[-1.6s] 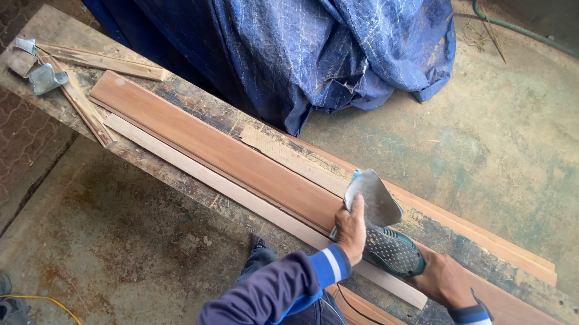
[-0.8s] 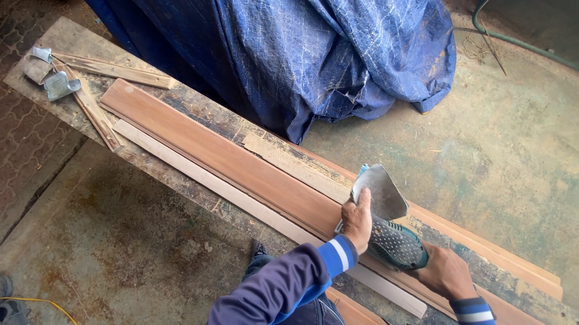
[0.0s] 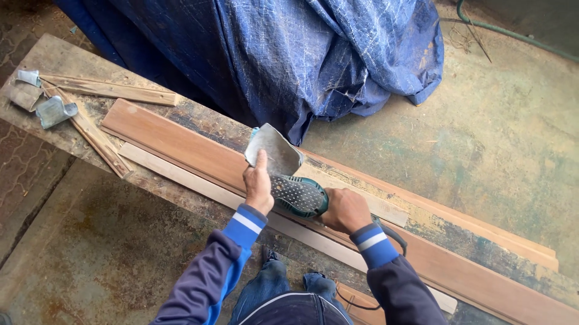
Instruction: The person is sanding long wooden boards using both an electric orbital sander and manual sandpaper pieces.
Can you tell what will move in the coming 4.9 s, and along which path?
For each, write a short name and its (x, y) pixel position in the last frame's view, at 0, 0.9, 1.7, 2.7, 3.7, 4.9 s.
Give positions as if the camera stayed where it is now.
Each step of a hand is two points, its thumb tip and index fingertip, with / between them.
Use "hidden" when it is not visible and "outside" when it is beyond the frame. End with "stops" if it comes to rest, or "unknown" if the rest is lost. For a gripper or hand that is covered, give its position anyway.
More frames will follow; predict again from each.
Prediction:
green electric orbital sander: (297, 195) (383, 243) (520, 309) (456, 297) (521, 308) (374, 216)
large gray sandpaper piece: (273, 152) (365, 192) (523, 254) (453, 241) (534, 256) (356, 165)
left hand: (260, 151)/(270, 157) (355, 189)/(358, 195) (512, 246)/(505, 256) (445, 233)/(441, 245) (517, 245)/(512, 262) (340, 163)/(348, 166)
right hand: (312, 214)/(326, 202) (406, 266)/(414, 259) outside outside/(479, 319) outside (380, 240)/(398, 229)

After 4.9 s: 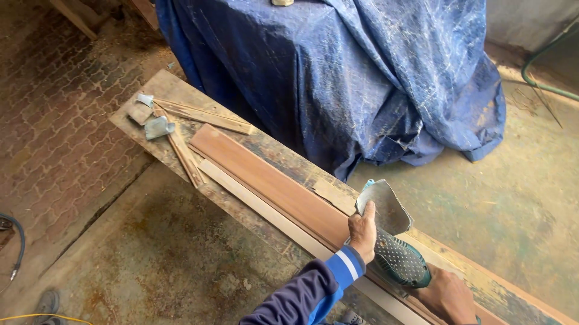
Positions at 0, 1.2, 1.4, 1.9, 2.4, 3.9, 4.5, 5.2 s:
green electric orbital sander: (399, 259) (404, 279) (450, 313) outside outside outside outside outside
large gray sandpaper piece: (385, 207) (402, 224) (453, 252) (534, 314) (440, 273) (391, 290) (393, 303) outside
small blue-backed sandpaper piece: hidden hidden hidden hidden hidden (385, 264) (384, 276) (454, 317)
left hand: (370, 202)/(377, 206) (390, 216)/(393, 228) (440, 244)/(441, 250) (518, 300)/(514, 314) (430, 266)/(429, 266) (386, 283)/(385, 286) (388, 297)/(387, 302) outside
right hand: (402, 285)/(422, 278) (418, 309)/(437, 310) outside outside outside outside outside outside

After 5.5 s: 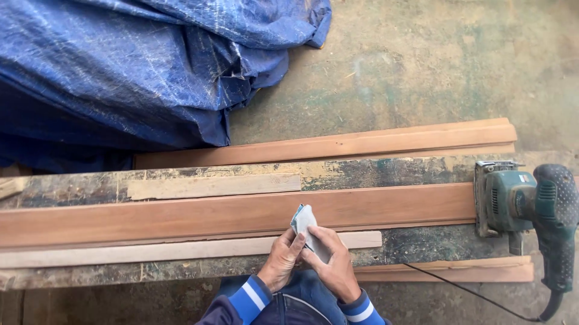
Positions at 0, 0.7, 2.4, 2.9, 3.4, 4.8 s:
large gray sandpaper piece: (310, 233) (345, 230) (384, 200) (389, 201) (381, 224) (426, 211)
small blue-backed sandpaper piece: (298, 223) (253, 231) hidden hidden (233, 233) (310, 224)
left hand: (302, 235)/(311, 229) (241, 226)/(261, 212) unknown
right hand: (306, 252)/(312, 227) (335, 235)/(343, 220) (381, 206)/(382, 199) (386, 210)/(386, 201) (380, 233)/(379, 228) (417, 216)/(424, 201)

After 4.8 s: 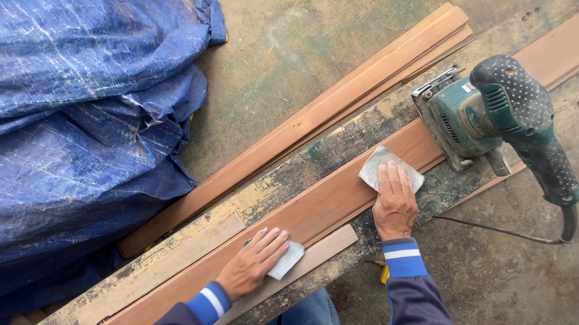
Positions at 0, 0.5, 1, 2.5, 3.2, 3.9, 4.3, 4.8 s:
large gray sandpaper piece: (391, 174) (388, 178) (411, 174) (424, 179) (278, 245) (319, 247) (327, 243) (354, 238)
small blue-backed sandpaper piece: (282, 258) (288, 247) (222, 280) (218, 283) outside (208, 302) (284, 250) (332, 207)
left hand: (276, 255)/(294, 235) (272, 251)/(291, 230) (210, 284)/(224, 263) (203, 286)/(221, 263) outside (199, 301)/(218, 281) (266, 257)/(285, 239) (307, 212)/(331, 197)
right hand: (386, 184)/(384, 165) (370, 194)/(372, 177) (387, 189)/(385, 176) (399, 197)/(398, 184) (277, 258)/(270, 239) (308, 254)/(310, 239) (316, 253)/(323, 240) (347, 246)/(355, 235)

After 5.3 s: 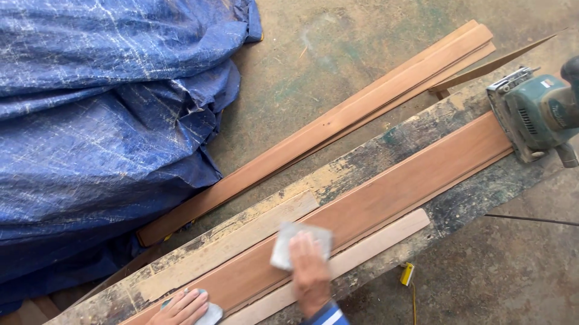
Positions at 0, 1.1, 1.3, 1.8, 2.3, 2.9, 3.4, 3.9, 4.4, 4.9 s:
large gray sandpaper piece: (301, 246) (278, 270) (305, 268) (303, 268) (328, 250) (428, 196) (429, 192) (298, 257) (305, 254) (317, 244)
small blue-backed sandpaper piece: (207, 313) outside outside outside (221, 316) (320, 277) (383, 224) outside outside outside
left hand: (198, 317)/(210, 299) outside/(206, 308) outside/(206, 307) outside/(204, 308) (212, 316)/(228, 295) (309, 277)/(330, 258) (369, 230)/(382, 211) outside outside outside
right hand: (302, 259)/(298, 240) (281, 280)/(274, 265) (306, 273)/(304, 260) (305, 272)/(301, 260) (332, 255)/(330, 241) (418, 207)/(420, 193) (421, 205)/(422, 193) (300, 277)/(288, 256) (294, 269)/(292, 254) (300, 257)/(297, 244)

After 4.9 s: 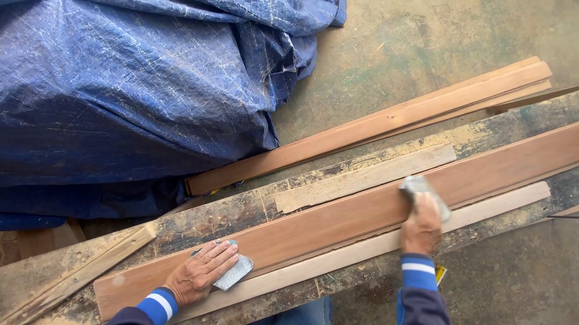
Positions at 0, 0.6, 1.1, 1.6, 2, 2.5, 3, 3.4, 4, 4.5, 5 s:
large gray sandpaper piece: (425, 198) (424, 183) (457, 186) (477, 184) (475, 183) (356, 207) (347, 204) (297, 219) (323, 214) (316, 218) (319, 233)
small blue-backed sandpaper piece: (231, 270) (227, 270) (298, 250) (364, 216) (446, 204) (226, 265) (183, 281) (178, 279) stops
left hand: (217, 270)/(236, 253) (214, 271)/(233, 253) (287, 247)/(304, 231) (354, 217)/(372, 201) (434, 206)/(443, 190) (215, 266)/(230, 248) (166, 284)/(183, 263) (163, 284)/(181, 262) stops
right hand: (403, 206)/(401, 196) (402, 193)/(402, 181) (449, 197)/(447, 182) (467, 194)/(469, 179) (467, 193)/(468, 178) (352, 221)/(347, 204) (336, 216)/(332, 202) (295, 229)/(291, 215) (311, 225)/(308, 211) (306, 231)/(302, 216) (310, 247)/(307, 229)

